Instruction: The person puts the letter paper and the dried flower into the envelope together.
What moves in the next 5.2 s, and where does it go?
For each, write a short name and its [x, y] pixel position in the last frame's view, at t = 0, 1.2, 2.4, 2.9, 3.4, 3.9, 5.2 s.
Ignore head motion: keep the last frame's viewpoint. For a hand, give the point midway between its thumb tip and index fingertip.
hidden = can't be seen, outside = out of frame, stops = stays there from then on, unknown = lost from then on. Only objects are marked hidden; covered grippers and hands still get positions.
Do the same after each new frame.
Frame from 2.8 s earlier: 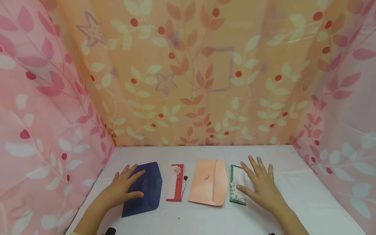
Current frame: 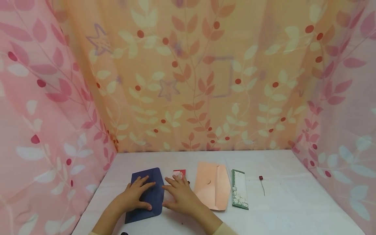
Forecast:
right hand: [161, 197] [158, 199] [158, 201] [158, 201] [157, 202] [159, 198] [174, 185]

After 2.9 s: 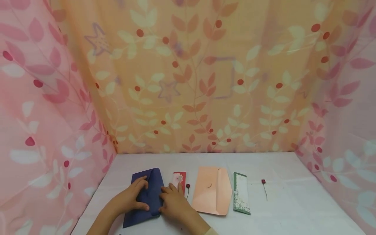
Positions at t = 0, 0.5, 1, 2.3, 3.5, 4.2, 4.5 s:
right hand: [157, 205] [156, 206] [158, 201] [173, 189] [181, 200] stops

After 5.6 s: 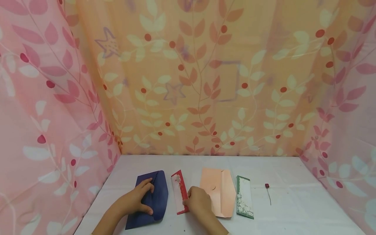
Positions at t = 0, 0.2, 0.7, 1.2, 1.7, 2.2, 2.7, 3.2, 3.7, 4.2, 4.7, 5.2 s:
red-bordered letter paper: [180, 192] [180, 193] [178, 193] [177, 187] [172, 192] [169, 195] [167, 195] [164, 195] stops
right hand: [185, 203] [185, 202] [182, 199] [182, 194] [177, 198] [174, 195] [172, 197] [169, 196] [168, 194] [167, 190] stops

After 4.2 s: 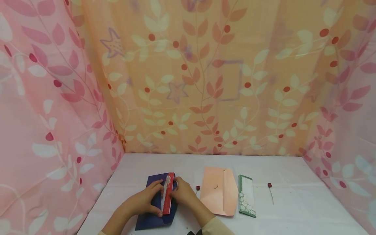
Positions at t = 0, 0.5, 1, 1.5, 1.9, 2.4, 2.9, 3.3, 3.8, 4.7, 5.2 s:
right hand: [170, 188] [169, 189] [168, 189] [165, 192] [163, 192] [162, 192] [161, 193] [161, 193] [161, 195] [170, 200] [172, 197]

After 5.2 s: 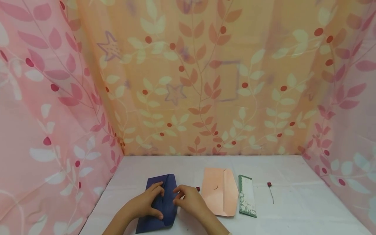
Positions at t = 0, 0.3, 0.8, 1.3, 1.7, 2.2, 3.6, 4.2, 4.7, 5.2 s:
dried red rose with stem: [198, 191] [198, 191] [198, 191] [198, 191] [196, 197] [196, 196] [194, 189] [186, 186] [180, 187] [175, 188]
right hand: [172, 199] [178, 192] [190, 185] [196, 186] [197, 188] [197, 191] [194, 184] [189, 181] [181, 181] [177, 182]

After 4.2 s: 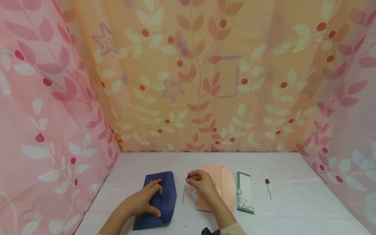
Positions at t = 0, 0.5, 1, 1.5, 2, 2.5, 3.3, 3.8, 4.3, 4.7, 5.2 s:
dried red rose with stem: [184, 186] [178, 186] [173, 187] [169, 189] [169, 189] [163, 190] [159, 191] [159, 191] [159, 190] hidden hidden
right hand: [187, 178] [179, 178] [175, 179] [171, 183] [172, 182] [165, 185] [159, 188] stops

